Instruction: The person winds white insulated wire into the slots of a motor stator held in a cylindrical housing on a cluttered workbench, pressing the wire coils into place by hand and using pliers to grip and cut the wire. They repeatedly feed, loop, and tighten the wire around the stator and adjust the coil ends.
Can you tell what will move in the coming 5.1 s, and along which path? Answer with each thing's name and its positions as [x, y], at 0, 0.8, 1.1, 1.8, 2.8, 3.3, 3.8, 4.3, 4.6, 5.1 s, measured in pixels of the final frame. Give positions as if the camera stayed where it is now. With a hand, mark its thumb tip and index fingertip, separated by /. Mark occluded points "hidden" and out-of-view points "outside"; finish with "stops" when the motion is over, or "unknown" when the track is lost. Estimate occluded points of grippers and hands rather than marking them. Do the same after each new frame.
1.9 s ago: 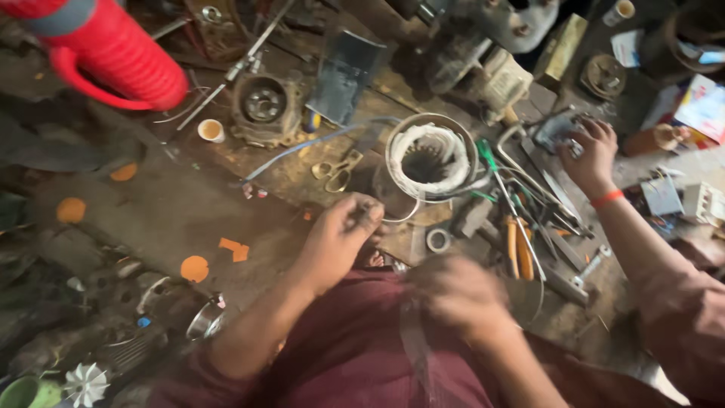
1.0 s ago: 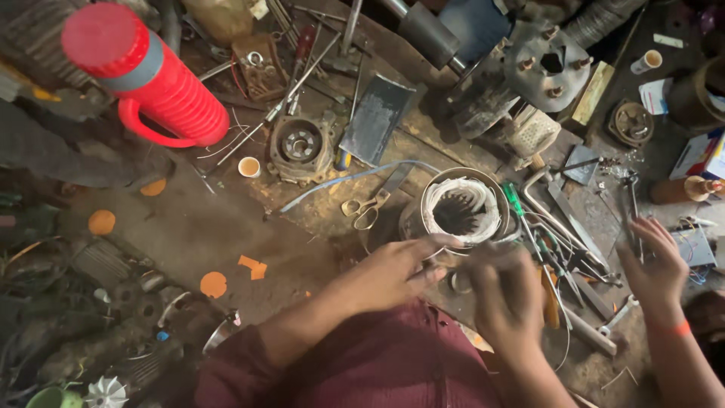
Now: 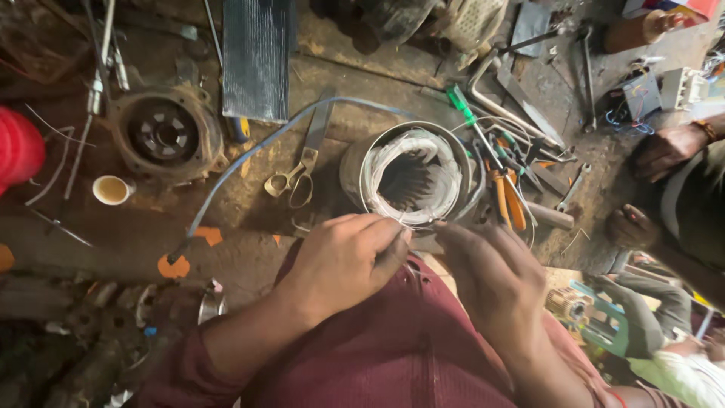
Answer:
motor stator in cylindrical housing: [408, 176] [407, 178] [405, 178] [403, 172] [401, 171] [401, 172] [401, 169] [400, 161] stops
white binding strip: [417, 229] [448, 229] [442, 242] [428, 239] [427, 242] [427, 245] [425, 242] [419, 233] stops
left hand: [410, 242]/[393, 242] [370, 261]/[396, 240] [374, 261]/[394, 241] [372, 255]/[392, 235] [370, 256]/[392, 235] [371, 255]/[391, 234] [369, 250]/[388, 228] [363, 247]/[384, 223] [364, 246]/[385, 224] [366, 242]/[387, 219]
right hand: [445, 243]/[448, 229] [524, 174]/[528, 151] [490, 210]/[488, 193] [442, 197]/[425, 162] [442, 192]/[427, 172] [449, 207]/[430, 176] [442, 201]/[428, 178] [435, 190]/[419, 175] [437, 188]/[418, 170] [431, 193]/[416, 181]

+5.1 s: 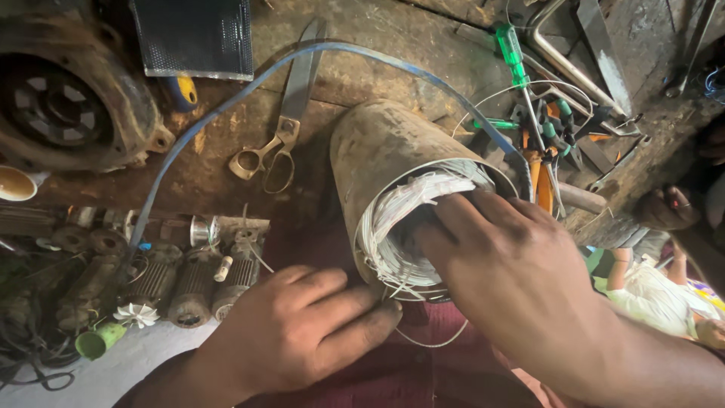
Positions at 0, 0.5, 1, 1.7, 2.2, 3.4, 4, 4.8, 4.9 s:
motor stator in cylindrical housing: [412, 202] [416, 215] [421, 221] [420, 220] [419, 220] [423, 222] [424, 223] [428, 237] [431, 240]
white binding strip: [434, 345] [426, 347] [424, 336] [423, 332] [424, 328] [418, 317] [414, 307] [424, 279] [425, 280]
left hand: [359, 337]/[390, 310] [371, 352]/[399, 317] [379, 352]/[399, 311] [401, 359]/[396, 314] [386, 345]/[397, 315] [359, 348]/[395, 307] [359, 343]/[393, 304] [369, 324]/[401, 305] [377, 326]/[402, 308]
right hand: [453, 268]/[435, 246] [431, 256]/[422, 244] [420, 241]/[420, 241] [417, 243]/[416, 240] [430, 242]/[406, 232] [417, 241]/[404, 229] [422, 242]/[407, 234] [558, 149]/[587, 138] [539, 149]/[572, 135]

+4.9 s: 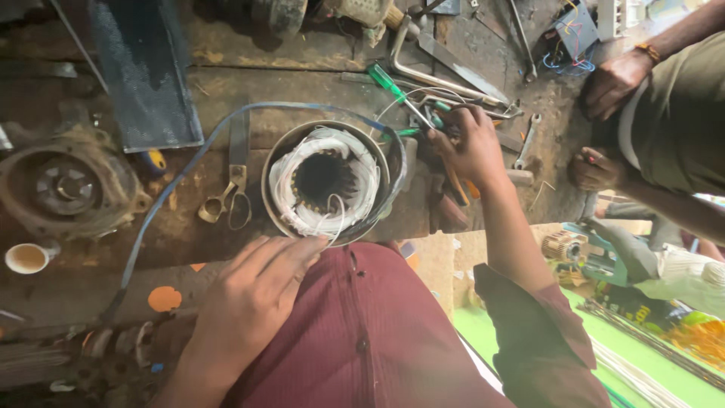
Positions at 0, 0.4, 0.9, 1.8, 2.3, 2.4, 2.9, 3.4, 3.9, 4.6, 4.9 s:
motor stator in cylindrical housing: [325, 181] [321, 184] [319, 179] [316, 181] [317, 182] [315, 180] [316, 183] [315, 186] [318, 186] [338, 193] [347, 204]
white binding strip: [333, 215] [328, 216] [326, 209] [325, 209] [323, 215] [324, 215] [324, 219] [327, 229] [332, 246] [343, 303] [350, 289]
green-handled long-nose pliers: [444, 118] [503, 105] [415, 269] [384, 280] [484, 253] [478, 255] [444, 253] [444, 262] [444, 252] [499, 241] [465, 157]
left hand: [308, 266]/[319, 239] [304, 269]/[313, 240] [307, 265]/[311, 238] [298, 271]/[311, 237] [322, 270]/[323, 242] [321, 269]/[323, 242] [314, 272]/[321, 244] [332, 261]/[334, 226] [322, 261]/[332, 225] [346, 256]/[343, 235] [338, 268]/[361, 243]
right hand: [424, 127]/[444, 111] [507, 90]/[524, 64] [523, 319]/[491, 297] [444, 302]/[387, 284] [595, 276]/[548, 283] [582, 290]/[531, 296] [582, 299]/[469, 291] [538, 320]/[480, 303] [546, 301]/[483, 293] [613, 270]/[539, 268] [462, 169]/[466, 162]

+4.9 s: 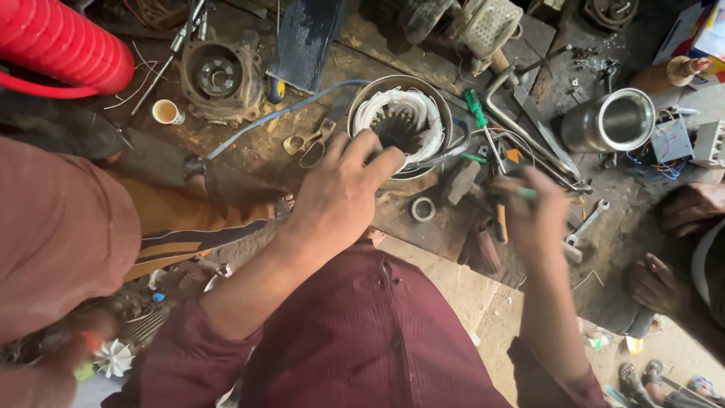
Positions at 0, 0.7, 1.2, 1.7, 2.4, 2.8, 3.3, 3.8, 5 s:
motor stator in cylindrical housing: [399, 129] [409, 147] [409, 147] [399, 129] [391, 110] [397, 115] [403, 131] [409, 144] [388, 130]
white binding strip: [368, 208] [397, 192] [398, 189] [417, 177] [443, 161] [444, 162] [381, 192] [391, 207] [411, 194]
green-handled long-nose pliers: [515, 195] [508, 173] stops
left hand: [368, 176]/[395, 159] [415, 157]/[413, 153] [383, 96]/[403, 86] [364, 151]/[367, 153] [367, 144]/[368, 143] [410, 113]/[405, 100] [420, 118]/[425, 120] [430, 115]/[444, 108] [353, 154]/[354, 149]
right hand: [507, 185]/[513, 185] [400, 199]/[380, 190] [414, 217]/[408, 223] [441, 141]/[464, 103] [445, 174]/[457, 168] [473, 183]/[435, 196] [366, 247]/[372, 247] [366, 293]/[383, 284] [417, 210]/[424, 204]

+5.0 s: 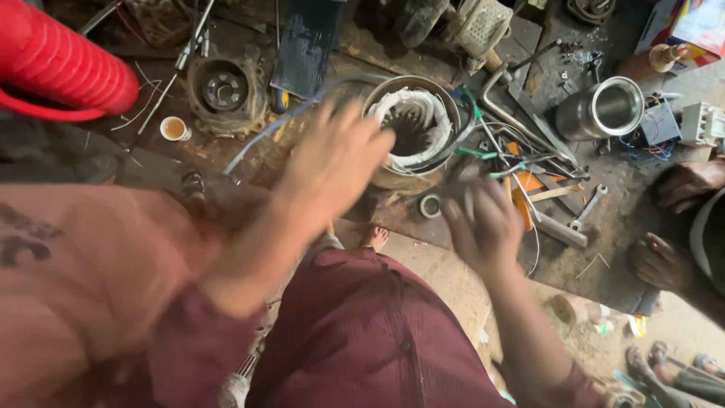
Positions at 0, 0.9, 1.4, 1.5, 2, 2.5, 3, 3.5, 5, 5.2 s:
white binding strip: [436, 187] [386, 170] [391, 169] [419, 159] [363, 165] [377, 172] [418, 184] [358, 168] [382, 164] [392, 167]
flat dark metal blade: [555, 192] [555, 192] [555, 192] [555, 192] [555, 192] [555, 192] [555, 192] [555, 183] [428, 224] [404, 192]
left hand: [377, 153]/[378, 148] [374, 213]/[387, 185] [374, 186]/[384, 167] [377, 182]/[368, 168] [342, 182]/[309, 187] [334, 201]/[327, 193] [397, 198]/[422, 176] [365, 171]/[364, 165] [378, 172]/[372, 165] [386, 177]/[388, 160]
right hand: [444, 202]/[449, 195] [382, 216]/[387, 192] [404, 175]/[403, 176] [422, 164]/[419, 165] [428, 181]/[424, 171] [399, 273]/[392, 260] [532, 224]/[539, 222] [555, 166]/[552, 154] [437, 256]/[457, 214] [409, 227]/[425, 187]

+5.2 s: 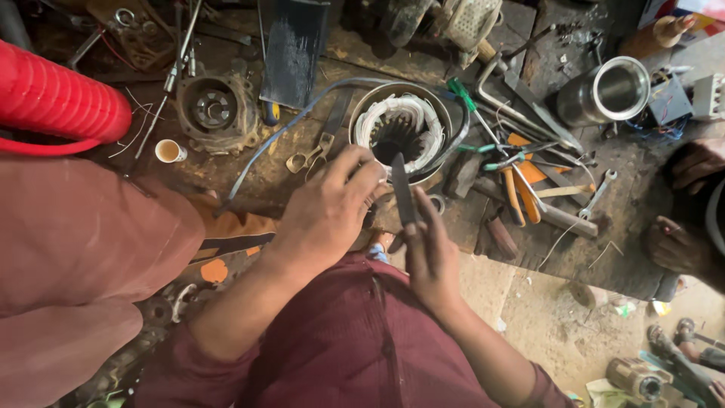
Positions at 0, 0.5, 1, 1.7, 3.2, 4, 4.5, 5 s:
white binding strip: [383, 179] [392, 175] [390, 178] [279, 230] [462, 221] [463, 209] [511, 198] [537, 209]
flat dark metal blade: [403, 195] [383, 201] [388, 161] [470, 214] [490, 171] stops
small paper cup of tea: [169, 151] [169, 151] [169, 151] [169, 151] [165, 148] [179, 172] [305, 275] hidden
left hand: [378, 190]/[379, 172] [395, 169]/[386, 168] [395, 177]/[386, 174] [294, 253]/[269, 239] [162, 157]/[108, 129] [169, 179]/[136, 156] [260, 333]/[256, 249] outside
right hand: [409, 233]/[422, 191] [378, 236]/[401, 182] [380, 222]/[408, 167] [482, 230]/[477, 220] [461, 226]/[455, 222] [459, 223]/[453, 216] [497, 216]/[488, 209] [528, 227]/[518, 222]

